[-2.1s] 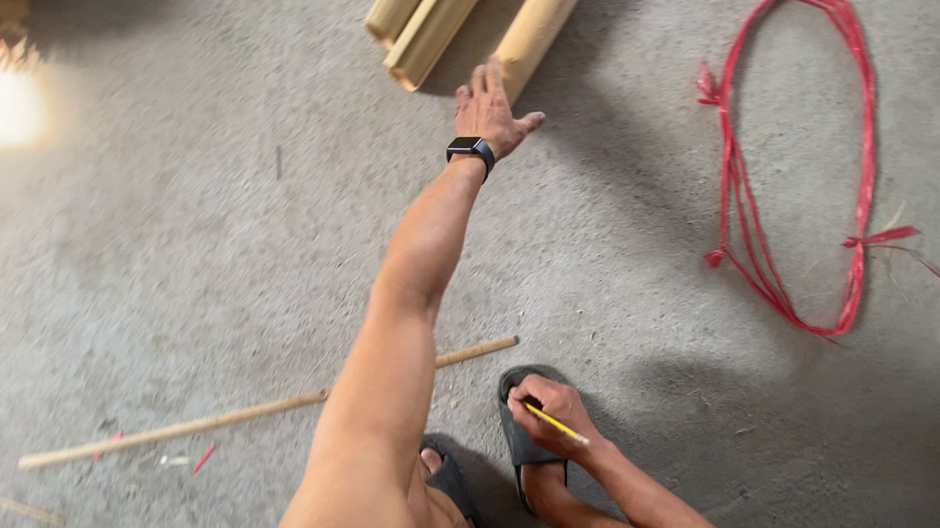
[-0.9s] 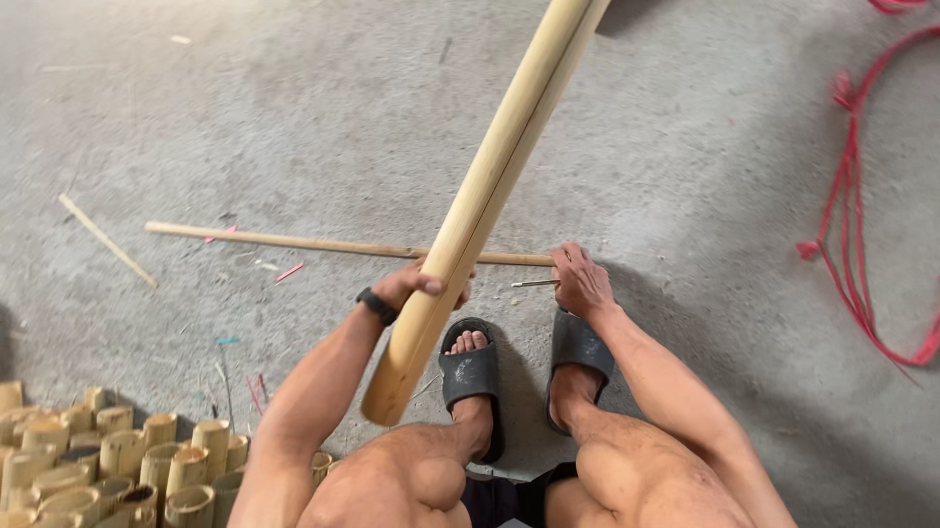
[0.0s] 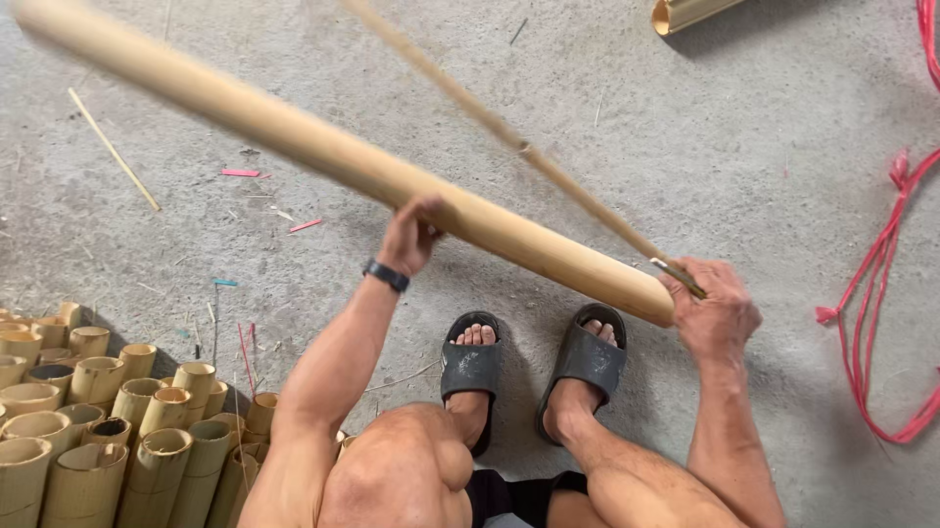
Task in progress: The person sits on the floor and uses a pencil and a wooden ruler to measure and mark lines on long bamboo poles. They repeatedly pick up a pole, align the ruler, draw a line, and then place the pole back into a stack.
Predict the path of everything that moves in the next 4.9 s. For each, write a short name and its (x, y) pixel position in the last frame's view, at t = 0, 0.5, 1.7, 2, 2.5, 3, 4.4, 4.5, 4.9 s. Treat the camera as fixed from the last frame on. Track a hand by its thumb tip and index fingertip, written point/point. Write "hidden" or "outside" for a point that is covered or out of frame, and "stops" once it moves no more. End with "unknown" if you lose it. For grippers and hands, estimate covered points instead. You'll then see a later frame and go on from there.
yellow and black pencil: (679, 277) (636, 315) (640, 313) (667, 306) (697, 315) (657, 308) (566, 299) (563, 307) (558, 319)
thin wooden ruler strip: (514, 142) (405, 223) (402, 204) (448, 196) (703, 118) (456, 166) (454, 260) (461, 265) (480, 281)
long bamboo pole with a thin crack: (367, 169) (484, 268) (516, 278) (526, 282) (474, 86) (417, 197) (481, 277) (479, 285) (492, 299)
left hand: (433, 201)/(433, 189) (510, 273)/(503, 291) (506, 282)/(528, 257) (513, 277)/(529, 251) (512, 94)/(487, 58) (459, 205)/(455, 208) (413, 237)/(394, 207) (331, 198)/(301, 186) (262, 204)/(227, 204)
right hand: (663, 277)/(678, 261) (627, 318)/(628, 303) (636, 321)/(648, 312) (659, 314)/(677, 312) (678, 297)/(698, 279) (640, 316)/(651, 294) (569, 301)/(562, 284) (570, 305)/(565, 289) (574, 326)/(564, 308)

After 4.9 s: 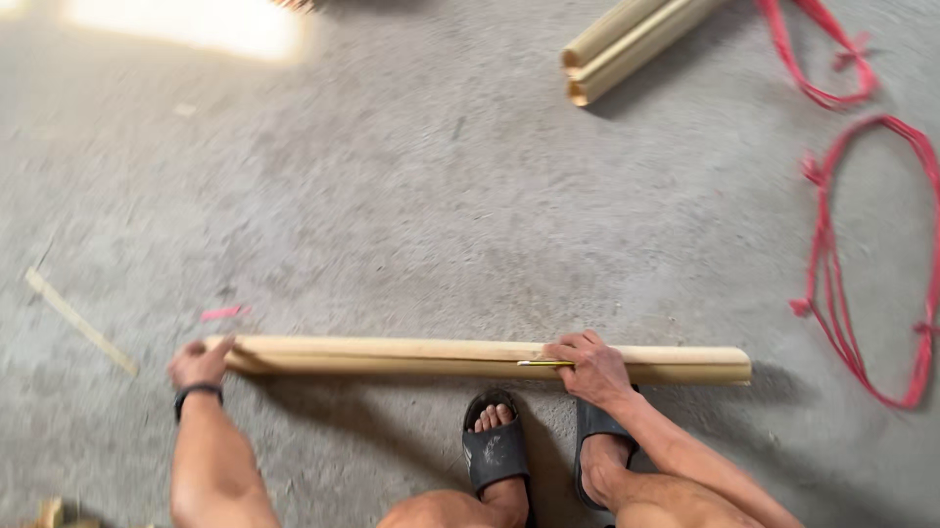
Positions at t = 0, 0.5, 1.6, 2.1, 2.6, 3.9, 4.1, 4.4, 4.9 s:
yellow and black pencil: (545, 364) (531, 363) (522, 338) (651, 314) (595, 323) (585, 321) (589, 322) (599, 331) (591, 326)
thin wooden ruler strip: (463, 348) (452, 346) (452, 326) (360, 308) (309, 307) (311, 312) (309, 310) (314, 305) (360, 273)
long bamboo pole with a thin crack: (477, 362) (462, 361) (455, 342) (365, 321) (331, 320) (330, 328) (327, 326) (351, 318) (345, 318)
left hand: (236, 331)/(201, 340) (220, 321)/(187, 329) (497, 358)/(501, 308) (382, 336)/(398, 300) (350, 343)/(368, 309) (352, 350)/(368, 314) (354, 350)/(370, 313) (387, 312)/(376, 307) (482, 354)/(496, 320)
right hand: (562, 366)/(547, 352) (555, 366)/(537, 351) (539, 345)/(527, 330) (645, 290)/(611, 290) (565, 320)/(563, 322) (548, 329)/(556, 330) (548, 332)/(559, 334) (554, 334)/(558, 332) (550, 328)/(558, 330)

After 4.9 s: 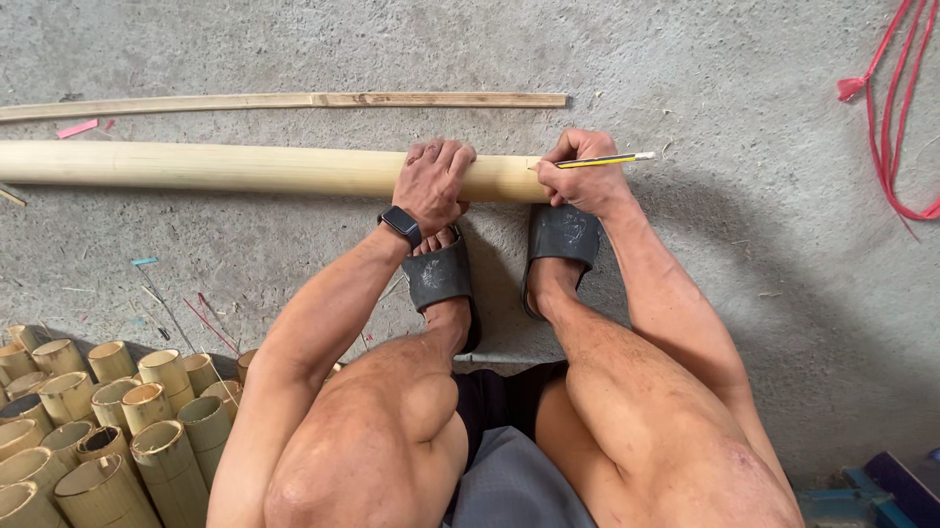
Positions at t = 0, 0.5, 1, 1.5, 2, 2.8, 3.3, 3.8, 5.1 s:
long bamboo pole with a thin crack: (264, 169) (264, 167) (263, 166) (264, 168) (266, 194) (267, 190) (267, 187) (267, 189) (264, 180)
left hand: (456, 198)/(469, 155) (461, 200)/(471, 152) (465, 199)/(471, 151) (464, 200)/(469, 151) (461, 205)/(468, 170) (474, 199)/(480, 156) (469, 202)/(478, 150) (474, 205)/(479, 153) (466, 196)/(477, 150)

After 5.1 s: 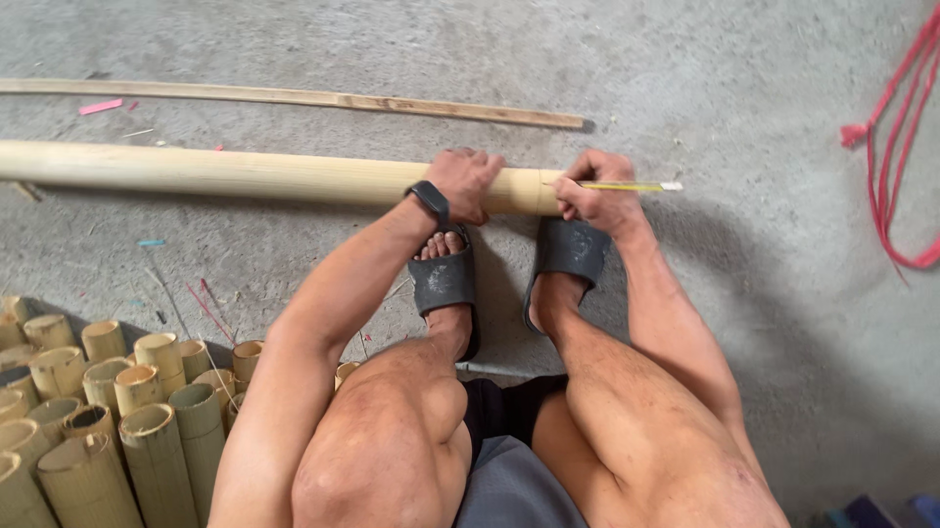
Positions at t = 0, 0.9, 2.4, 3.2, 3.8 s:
yellow and black pencil: (620, 186) (605, 237) (605, 262) (610, 249) (576, 257)
long bamboo pole with a thin crack: (279, 176) outside hidden hidden hidden
long bamboo pole: hidden hidden outside (690, 20) (587, 165)
left hand: (478, 208)/(491, 165) outside outside (455, 234)/(512, 196) (372, 297)/(364, 260)
right hand: (556, 180)/(566, 187) (551, 227)/(558, 233) (598, 242)/(592, 242) (602, 256)/(595, 257) (565, 263)/(565, 266)

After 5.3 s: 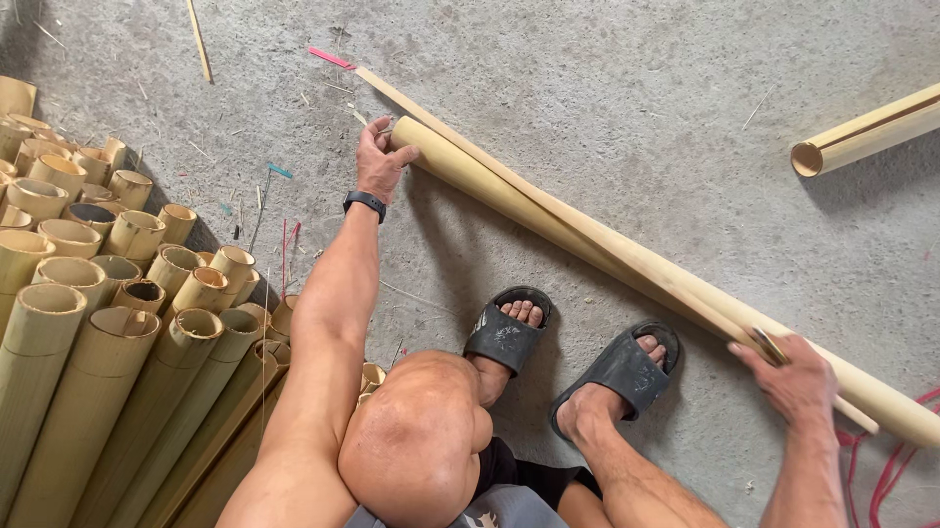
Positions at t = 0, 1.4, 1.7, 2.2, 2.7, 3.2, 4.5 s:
yellow and black pencil: (767, 348) (732, 341) (727, 342) (625, 324) (787, 345) (745, 338) (738, 344)
thin wooden ruler strip: (602, 239) (631, 267) (639, 271) (553, 241) (471, 175) (467, 173) (515, 157)
long bamboo pole: (639, 271) (661, 296) (665, 300) (575, 270) (501, 200) (489, 194) (505, 195)
left hand: (416, 147)/(387, 117) (398, 136)/(383, 130) (403, 139)/(380, 126) (593, 303)/(619, 280) (512, 238)/(543, 212) (507, 239)/(541, 212) (591, 299)/(633, 275)
right hand: (732, 350)/(755, 347) (725, 365)/(761, 317) (728, 366)/(760, 321) (634, 350)/(659, 306) (774, 322)/(740, 325) (697, 329)/(703, 328) (693, 321)/(699, 325)

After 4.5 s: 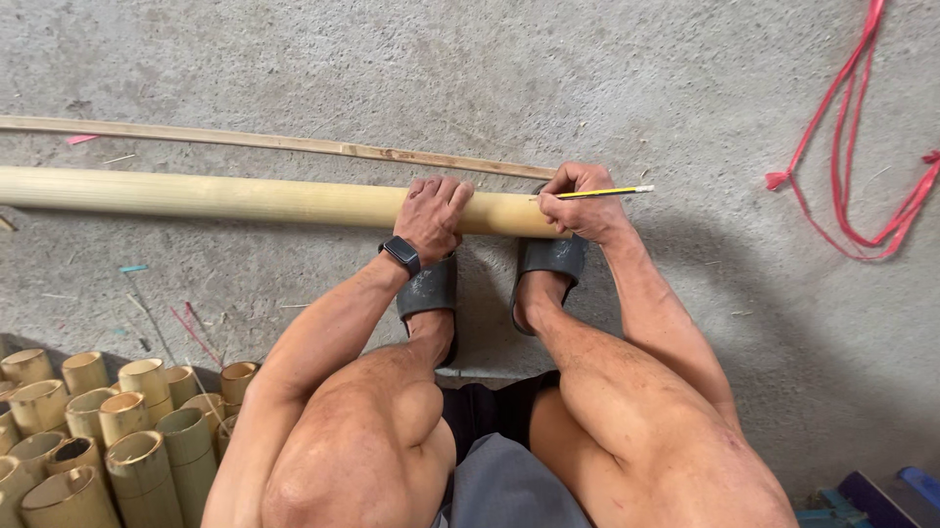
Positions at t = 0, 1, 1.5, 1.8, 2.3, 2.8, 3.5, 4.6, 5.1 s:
yellow and black pencil: (595, 192) (592, 188) (595, 187) (593, 180) (592, 168) (594, 168) (595, 169) (591, 199) (590, 200)
long bamboo pole: (279, 201) (280, 199) (283, 195) (285, 190) (286, 184) (287, 176) stops
left hand: (453, 229)/(469, 184) (452, 230)/(467, 187) (455, 228)/(461, 181) (461, 221)/(476, 183) (465, 214)/(472, 174) (458, 208)/(475, 164) (469, 214)/(473, 169) (462, 212)/(479, 164) (467, 213)/(476, 171)

